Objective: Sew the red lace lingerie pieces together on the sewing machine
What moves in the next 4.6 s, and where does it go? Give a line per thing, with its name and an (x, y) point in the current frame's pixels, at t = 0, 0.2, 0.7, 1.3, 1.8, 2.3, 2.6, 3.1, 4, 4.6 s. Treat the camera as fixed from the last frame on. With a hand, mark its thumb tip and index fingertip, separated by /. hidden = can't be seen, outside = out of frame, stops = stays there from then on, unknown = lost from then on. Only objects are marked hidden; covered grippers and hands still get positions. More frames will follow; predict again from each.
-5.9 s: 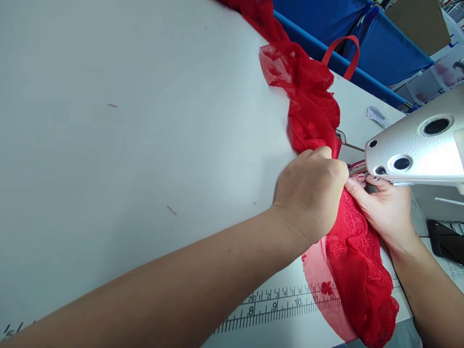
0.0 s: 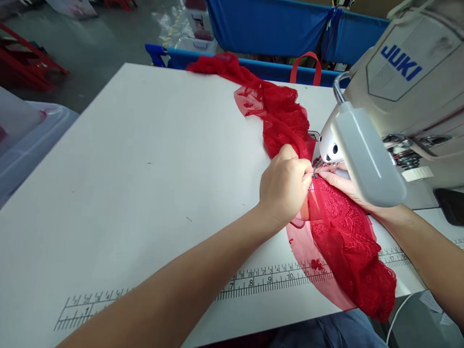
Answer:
right hand: (319, 173)/(316, 172) (320, 172)/(316, 173) (322, 172)/(322, 175) (318, 174)/(316, 172) (319, 173)/(316, 174) (320, 174)/(315, 173) (320, 174)/(316, 174) (319, 173)/(316, 171) (325, 172)/(330, 181) (325, 174)/(334, 180)

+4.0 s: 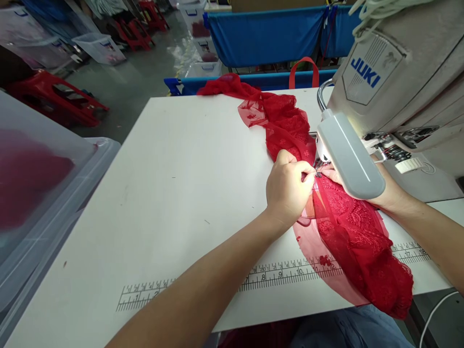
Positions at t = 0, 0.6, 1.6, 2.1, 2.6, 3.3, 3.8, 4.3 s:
right hand: (325, 171)/(332, 179) (325, 172)/(335, 177) (323, 171)/(333, 179) (323, 170)/(326, 178) (321, 171)/(320, 175) stops

